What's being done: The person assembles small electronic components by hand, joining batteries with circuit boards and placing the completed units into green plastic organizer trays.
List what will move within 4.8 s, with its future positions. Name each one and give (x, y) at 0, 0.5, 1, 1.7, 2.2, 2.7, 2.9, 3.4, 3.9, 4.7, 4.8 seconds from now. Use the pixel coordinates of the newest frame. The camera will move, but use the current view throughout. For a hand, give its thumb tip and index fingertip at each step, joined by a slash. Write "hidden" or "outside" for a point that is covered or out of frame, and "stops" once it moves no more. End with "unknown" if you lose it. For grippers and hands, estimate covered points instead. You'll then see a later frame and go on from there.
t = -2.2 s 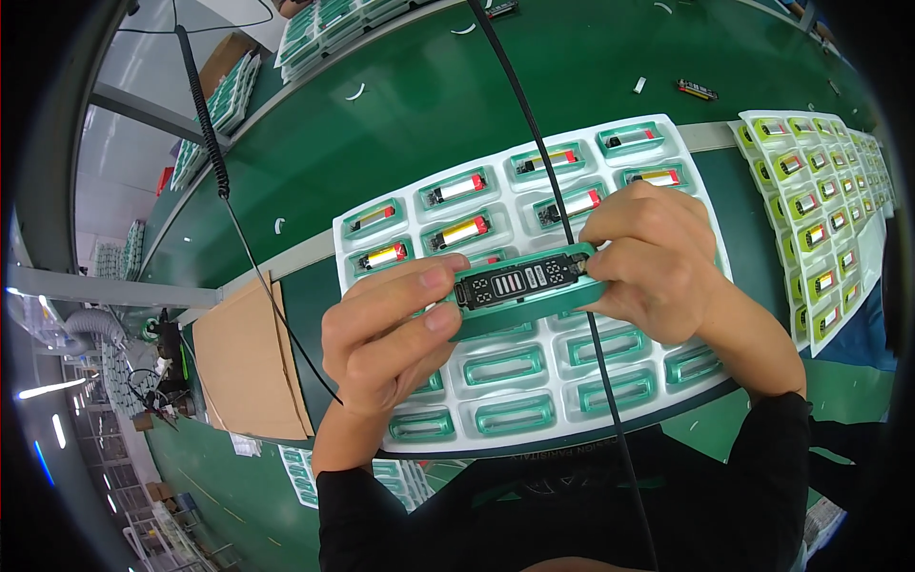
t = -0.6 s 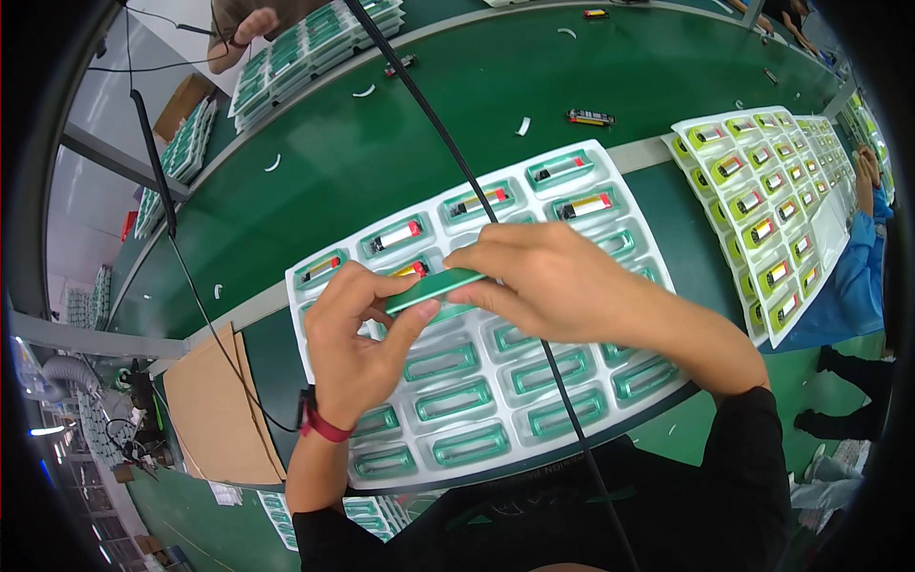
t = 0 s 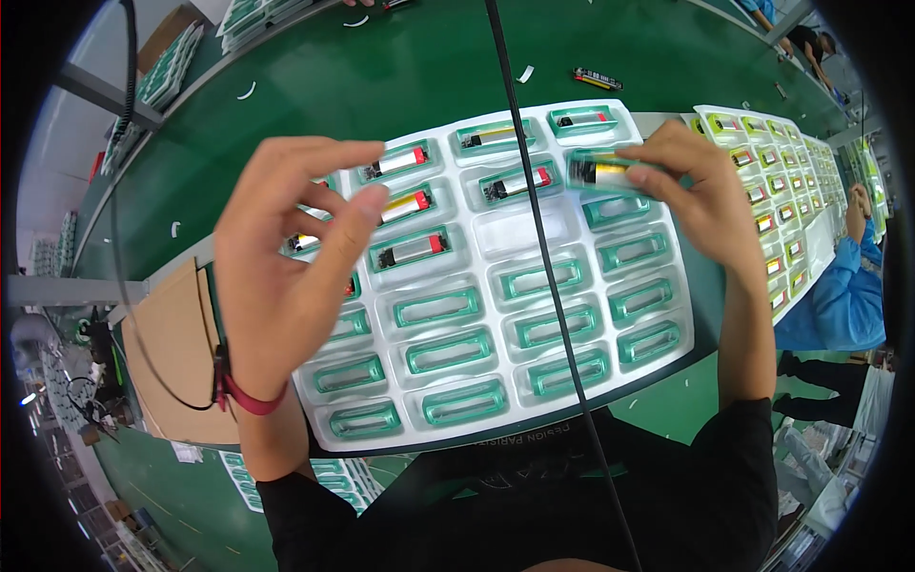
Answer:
green housing with battery module: (612, 170) (524, 231) stops
battery and circuit board module: (596, 79) (596, 79) (559, 44) (472, 191) (522, 260) (512, 265) (503, 267) (571, 188) (584, 168) (610, 125) (556, 142)
green plastic housing: (618, 210) (618, 210) (618, 210) (618, 210) (618, 210) (618, 210) (618, 210) (618, 210) (618, 210) (378, 201) (396, 203)
left hand: (383, 198)/(380, 151) (331, 193)/(340, 163) (367, 211)/(377, 179) (462, 240)/(439, 173) (424, 246)/(445, 230) (443, 271)/(444, 263) (444, 279)/(422, 269) (448, 210)/(451, 166) (630, 206)/(628, 179) (415, 254)/(362, 109) (419, 253)/(378, 140)
right hand: (629, 182)/(622, 163) (562, 169)/(557, 158) (573, 64)/(568, 59) (506, 213)/(481, 163) (495, 217)/(474, 239) (485, 248)/(454, 240) (480, 265)/(446, 251) (544, 231)/(538, 222) (806, 67)/(790, 75) (580, 146)/(540, 111) (553, 155)/(515, 122)

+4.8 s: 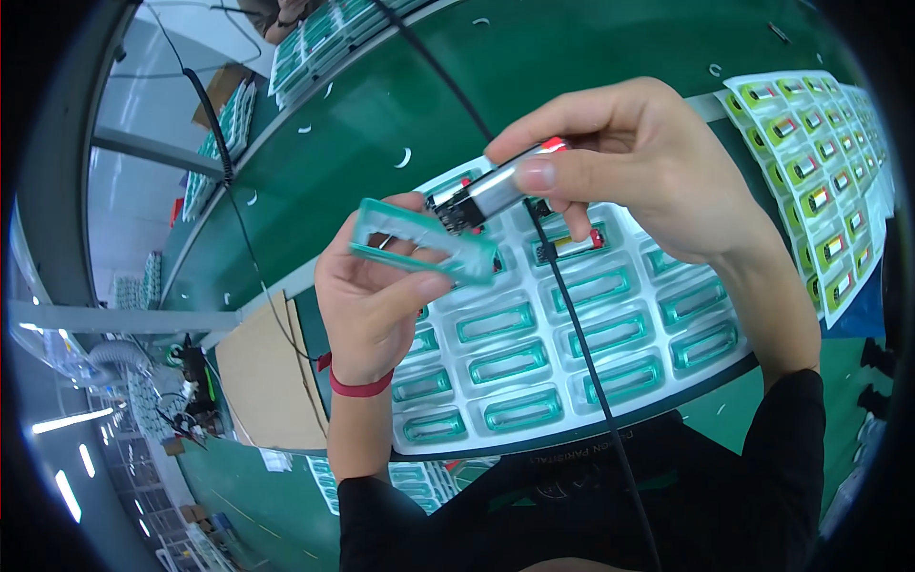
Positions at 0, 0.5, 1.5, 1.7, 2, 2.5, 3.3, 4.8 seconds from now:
battery and circuit board module: (496, 187) (502, 238) (475, 248) (471, 245) (457, 242) (449, 251) hidden (506, 223)
green plastic housing: (423, 243) (444, 254) (459, 246) (462, 246) (447, 243) (447, 248) (474, 224) (509, 217)
left hand: (443, 284)/(400, 192) (489, 272)/(433, 228) (495, 268)/(438, 247) (492, 264)/(426, 249) (484, 253)/(422, 251) (479, 262)/(411, 255) (449, 249)/(444, 210) (463, 253)/(441, 218)
right hand: (530, 186)/(500, 158) (518, 248)/(500, 198) (490, 257)/(502, 203) (488, 249)/(506, 186) (479, 244)/(494, 210) (476, 250)/(490, 172) (501, 232)/(494, 196) (562, 201)/(558, 169)

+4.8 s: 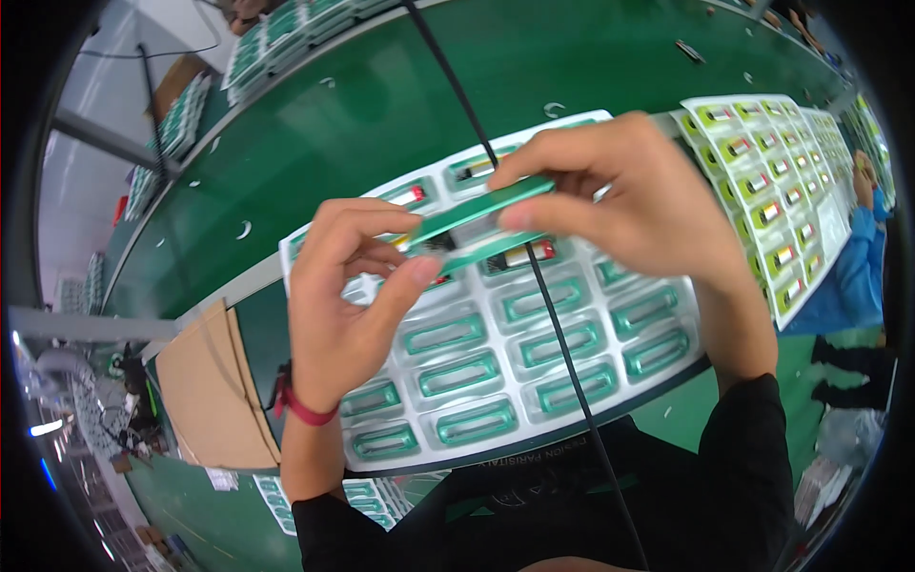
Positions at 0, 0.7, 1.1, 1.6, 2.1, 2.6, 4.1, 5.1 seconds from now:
battery and circuit board module: (475, 232) (627, 219) stops
green plastic housing: (479, 226) (628, 220) stops
battery and circuit board module: (689, 51) (689, 51) (678, 50) (650, 22) (347, 288) (422, 224) (488, 270) (463, 275)
green plastic housing: hidden (367, 353) (367, 353) (367, 353) (367, 353) (367, 353) (303, 324) (352, 305)
left hand: (429, 261)/(408, 223) (351, 274)/(369, 275) (354, 279)/(370, 273) (373, 277)/(389, 265) (442, 290)/(407, 226) (376, 233)/(370, 199) (377, 289)/(357, 264) (420, 276)/(403, 269)
right hand: (536, 213)/(534, 181) (646, 169)/(643, 155) (696, 60)/(704, 56) (665, 37)/(666, 25) (527, 175)/(509, 163) (468, 242)/(441, 185) (479, 287)/(459, 270) (489, 279)/(442, 228)

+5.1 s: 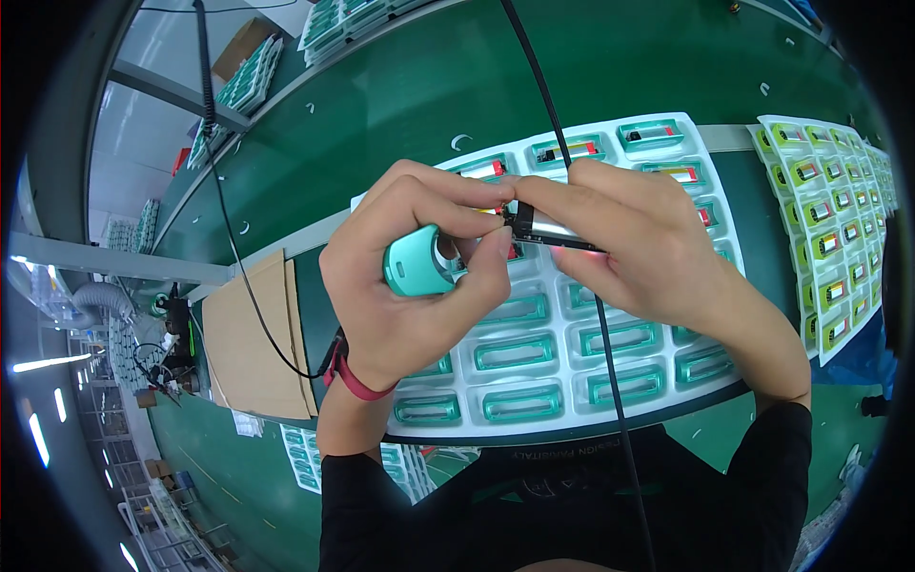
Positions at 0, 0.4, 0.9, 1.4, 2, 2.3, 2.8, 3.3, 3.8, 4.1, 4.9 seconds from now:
battery and circuit board module: (555, 230) (546, 226) (553, 217) (550, 143) (556, 160) (546, 169) (516, 203) (506, 203) (510, 209) (510, 211) (499, 196)
green plastic housing: (423, 263) (425, 258) (415, 239) (449, 158) (466, 161) (482, 192) (504, 205) (498, 199) (499, 201) (499, 204) (526, 193)
left hand: (498, 240)/(485, 228) (498, 234)/(459, 233) (477, 227)/(453, 207) (445, 233)/(405, 118) (442, 218)/(463, 110) (514, 222)/(488, 161) (528, 225)/(496, 177) (525, 213)/(481, 187) (517, 209)/(482, 195) (523, 207)/(478, 195) (520, 221)/(475, 180)
right hand: (561, 254)/(525, 196) (553, 245)/(527, 194) (543, 252)/(520, 203) (600, 144)/(560, 114) (604, 169)/(583, 115) (594, 166)/(576, 129) (552, 213)/(555, 157) (542, 207)/(565, 175) (534, 208)/(561, 185) (531, 216)/(566, 191) (526, 202)/(561, 167)

